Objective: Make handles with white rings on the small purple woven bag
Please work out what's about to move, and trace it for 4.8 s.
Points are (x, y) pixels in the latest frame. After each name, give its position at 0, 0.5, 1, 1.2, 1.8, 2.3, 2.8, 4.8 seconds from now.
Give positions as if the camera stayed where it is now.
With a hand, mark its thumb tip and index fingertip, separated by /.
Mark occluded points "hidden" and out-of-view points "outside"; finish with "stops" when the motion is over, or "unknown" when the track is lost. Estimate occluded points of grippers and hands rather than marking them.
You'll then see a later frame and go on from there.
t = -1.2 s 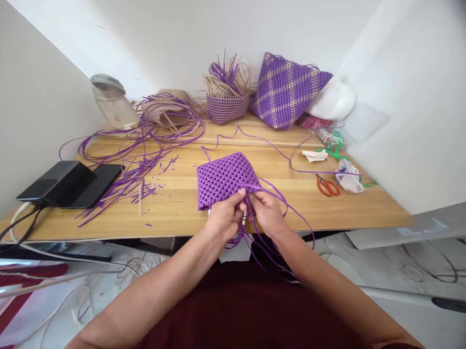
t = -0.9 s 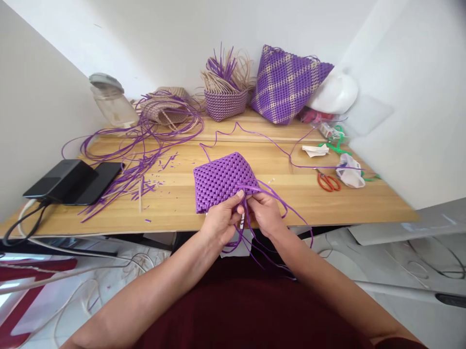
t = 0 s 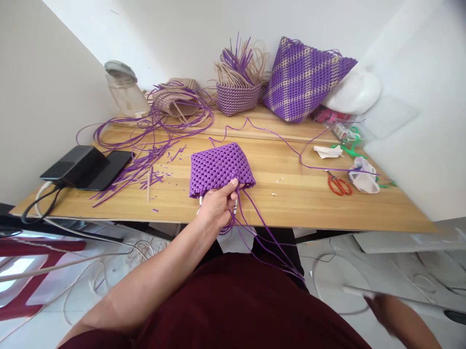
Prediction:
small purple woven bag: (221, 170) (221, 181) (229, 183) (231, 179) (235, 186) (234, 187) (232, 190) (236, 188)
purple handle strands: (261, 223) (243, 223) (245, 226) (242, 221) (243, 232) (240, 234) (247, 232) (252, 230)
left hand: (241, 179)/(240, 186) (243, 193)/(239, 206) (248, 195)/(243, 209) (244, 191)/(244, 204) (248, 200)/(244, 208) (254, 202)/(253, 215) (250, 198)/(253, 217) unknown

